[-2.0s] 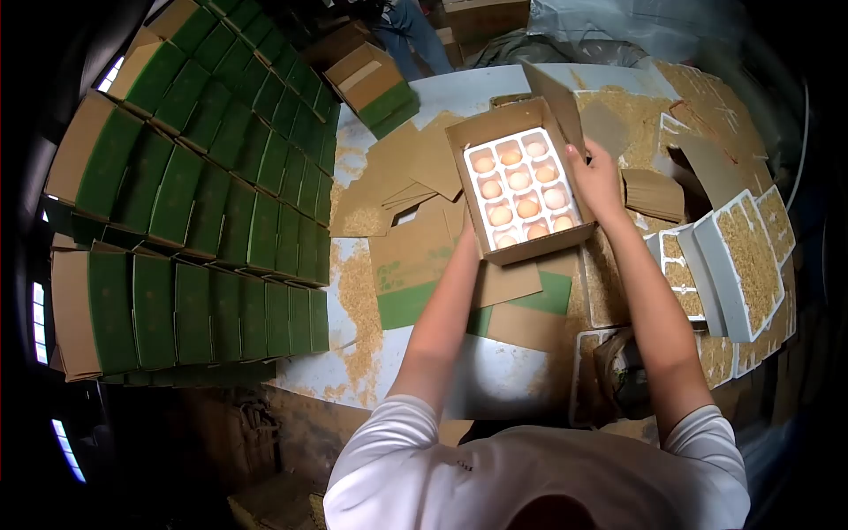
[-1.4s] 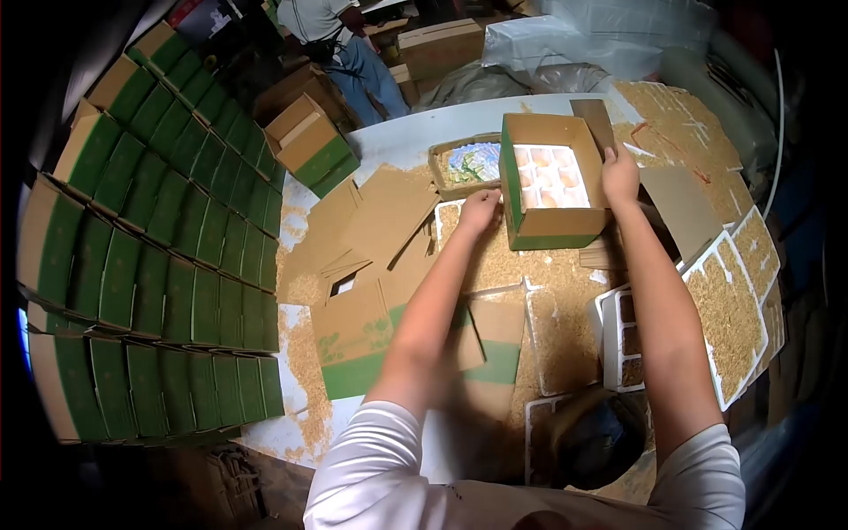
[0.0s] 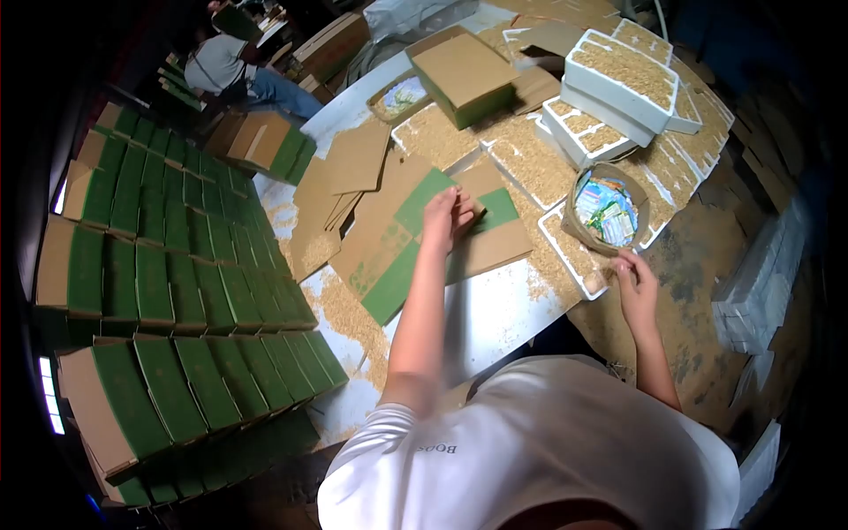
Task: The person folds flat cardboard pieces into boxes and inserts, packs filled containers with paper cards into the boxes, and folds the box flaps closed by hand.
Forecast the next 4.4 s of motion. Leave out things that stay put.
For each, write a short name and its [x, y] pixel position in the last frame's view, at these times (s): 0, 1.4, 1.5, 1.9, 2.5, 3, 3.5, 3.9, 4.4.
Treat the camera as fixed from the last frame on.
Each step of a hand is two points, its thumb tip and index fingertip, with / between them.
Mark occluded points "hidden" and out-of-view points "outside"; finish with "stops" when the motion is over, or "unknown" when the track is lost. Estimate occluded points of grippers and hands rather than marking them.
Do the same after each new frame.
green and brown folding carton: [398, 238] [398, 238] [398, 238] [398, 238] [403, 236] [400, 231] [408, 221] [385, 206] [368, 155]

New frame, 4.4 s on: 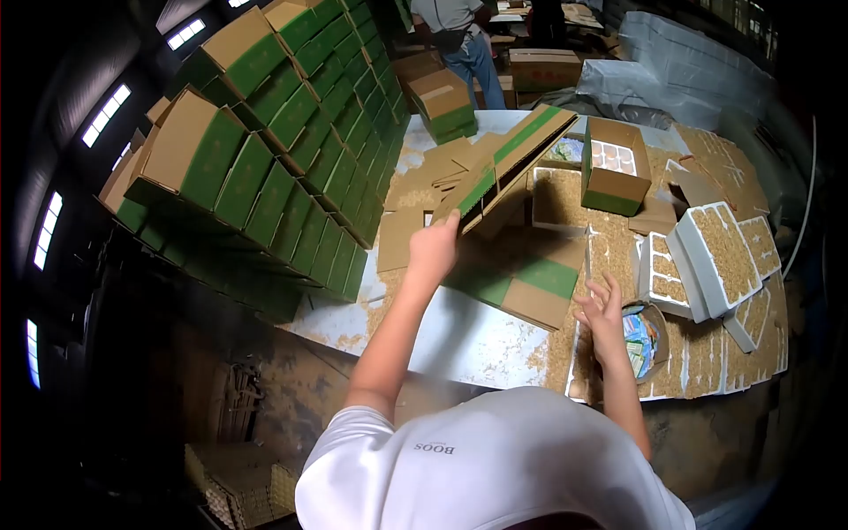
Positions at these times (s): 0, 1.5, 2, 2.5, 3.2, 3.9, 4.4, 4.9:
green and brown folding carton: [507, 166] [464, 284] [425, 289] [465, 308] [428, 305] [414, 290] [408, 282] [411, 281]
left hand: [448, 233]/[453, 213] [417, 305]/[403, 273] [407, 324]/[398, 314] [401, 310]/[388, 307] [403, 354]/[395, 325] [411, 321]/[409, 304] [391, 301]/[374, 283] [383, 288]/[350, 276]
right hand: [584, 297]/[604, 273] [476, 239]/[442, 216] [484, 212]/[491, 192] [492, 266]/[498, 247] [437, 269]/[451, 253] [437, 311]/[425, 282] [424, 274]/[423, 273] [564, 207]/[563, 208]

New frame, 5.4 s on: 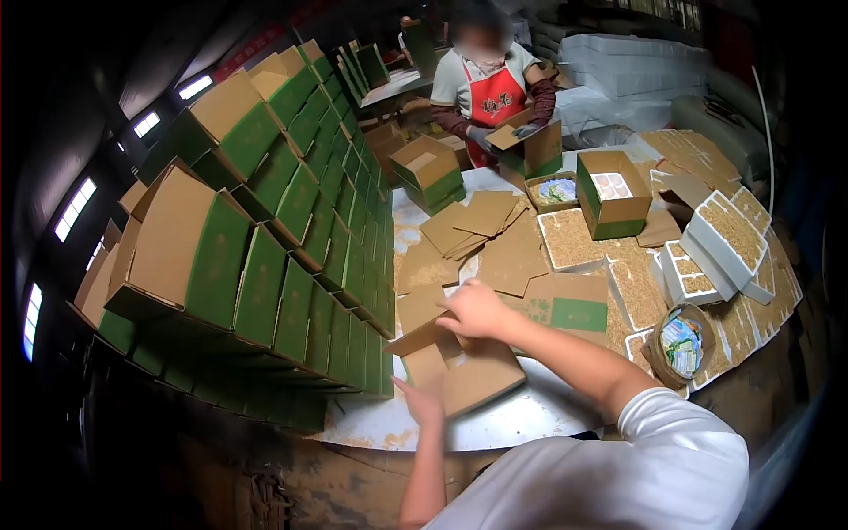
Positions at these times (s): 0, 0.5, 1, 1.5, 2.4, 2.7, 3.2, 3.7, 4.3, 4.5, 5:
green and brown folding carton: [457, 360] [461, 367] [471, 353] [506, 388] [505, 399] [510, 401] [507, 400] [504, 401] [512, 396] [520, 393] [516, 400]
white foam tray filled with husks: [731, 238] [731, 238] [731, 238] [731, 238] [731, 238] [731, 238] [731, 238] [732, 231] [706, 242] [625, 295] [532, 378]
left hand: [441, 377]/[392, 376] [430, 377]/[417, 369] [444, 402]/[416, 379] [474, 436]/[469, 422] [459, 411]/[470, 414] [461, 407]/[474, 408] [459, 407]/[474, 408] [448, 409]/[464, 407] [461, 404]/[472, 400] [467, 403]/[473, 392] [466, 403]/[471, 386]
right hand: [445, 327]/[453, 311] [485, 391]/[480, 358] [519, 342]/[520, 329] [555, 424]/[570, 370] [668, 341]/[669, 336] [705, 337]/[718, 330] [758, 298]/[743, 310] [762, 247]/[748, 256] [749, 262]/[737, 257] [683, 307]/[666, 303] [580, 377]/[571, 374]

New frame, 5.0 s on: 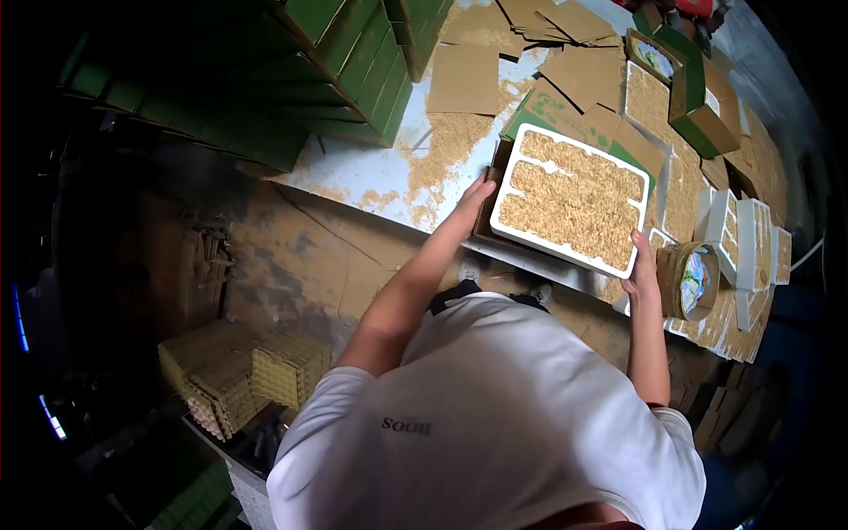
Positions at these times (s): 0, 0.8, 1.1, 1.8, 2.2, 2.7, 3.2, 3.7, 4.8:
white foam tray filled with husks: [571, 199] [546, 201] [537, 206] [535, 222] stops
small printed paper card: hidden hidden hidden hidden hidden hidden [710, 299] [600, 251] [543, 245]
brown cardboard insert sheet: [464, 79] [464, 79] [464, 79] [464, 79] [464, 79] [464, 79] [466, 77] [457, 79] [604, 105]
brown cardboard insert sheet: [464, 78] [464, 78] [464, 78] [464, 78] [464, 78] [464, 78] [462, 76] [453, 80] [583, 103]
left hand: [492, 184]/[499, 169] [482, 181]/[499, 185] [479, 182]/[493, 185] [488, 185]/[494, 189] [495, 188]/[490, 178] [621, 204]/[624, 188] [514, 106]/[494, 95] [495, 103]/[468, 81] [544, 128]/[556, 110]
right hand: [633, 232]/[616, 221] [612, 214]/[599, 203] [595, 215]/[587, 205] [590, 243]/[587, 231] [704, 302]/[706, 299] [701, 303]/[709, 291] [720, 315]/[722, 314] [636, 260]/[642, 259] [631, 129]/[645, 109]

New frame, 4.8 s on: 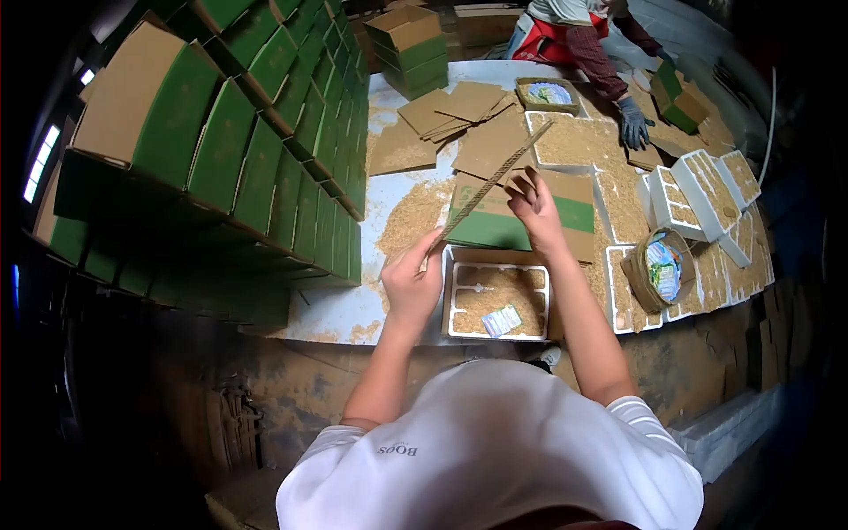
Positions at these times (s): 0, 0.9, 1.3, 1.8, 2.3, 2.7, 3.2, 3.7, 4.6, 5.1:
green and brown folding carton: [497, 294] [497, 294] [497, 294] [497, 294] [497, 294] [497, 294] [500, 297] [493, 304] [440, 327] [440, 323]
brown cardboard insert sheet: [488, 189] [550, 247] [520, 221] [508, 268] [503, 301] [501, 301] [497, 305] [497, 305] [463, 319] [446, 326]
brown cardboard insert sheet: [488, 185] [538, 239] [506, 180] [453, 219] [453, 219] [453, 219] [453, 219] [453, 219] [453, 219] [450, 211]
left hand: [434, 246]/[435, 230] [488, 275]/[512, 247] [469, 223]/[476, 193] [452, 264]/[431, 225] [476, 302]/[476, 291] [477, 306]/[480, 300] [450, 297]/[452, 296] [465, 309]/[445, 292] [419, 341]/[398, 329] [417, 350]/[414, 346]
right hand: [511, 200]/[526, 168] [579, 238]/[610, 220] [555, 229]/[565, 220] [551, 284]/[554, 268] [532, 316]/[535, 293] [523, 324]/[511, 291] [551, 295]/[552, 293] [518, 323]/[529, 299] [472, 320]/[478, 296] [458, 237]/[446, 223]

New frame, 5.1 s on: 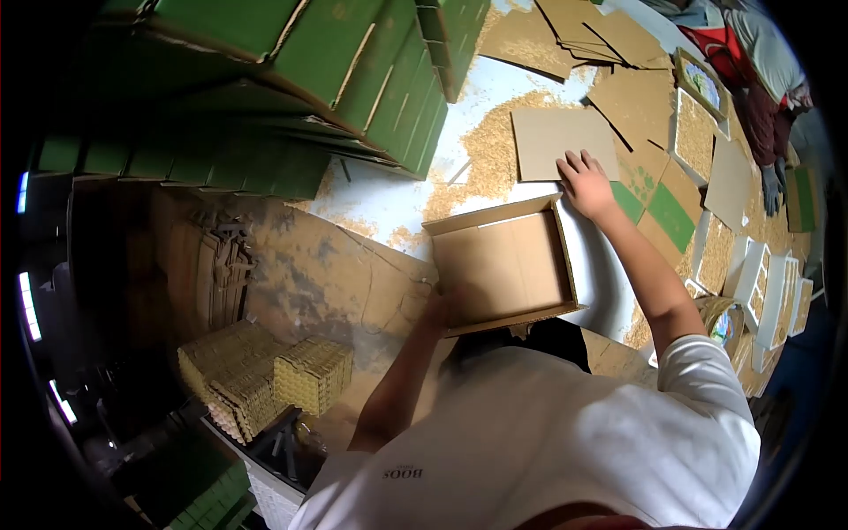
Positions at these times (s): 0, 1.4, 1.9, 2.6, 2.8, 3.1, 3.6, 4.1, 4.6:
green and brown folding carton: [502, 266] [345, 470] [364, 468] [378, 429] [391, 421] [403, 446] [418, 483] [417, 358] [490, 186]
brown cardboard insert sheet: [504, 269] [337, 458] [362, 463] [381, 427] [393, 418] [406, 444] [422, 479] [417, 357] [492, 185]
brown cardboard insert sheet: [564, 143] [398, 282] [598, 179] [573, 168] [515, 158] [488, 244] [439, 266] [571, 223] [649, 325]
left hand: [465, 288]/[460, 277] [374, 496]/[372, 477] [388, 497]/[391, 481] [393, 469]/[391, 449] [402, 463]/[400, 445] [420, 485]/[420, 470] [449, 509]/[447, 492] [415, 412]/[420, 392] [474, 233]/[473, 225]
right hand: [567, 183]/[561, 160] [424, 295]/[419, 292] [618, 194]/[615, 185] [587, 178]/[577, 164] [533, 168]/[527, 162] [499, 258]/[472, 249] [451, 287]/[444, 282] [593, 246]/[588, 230] [655, 353]/[657, 343]

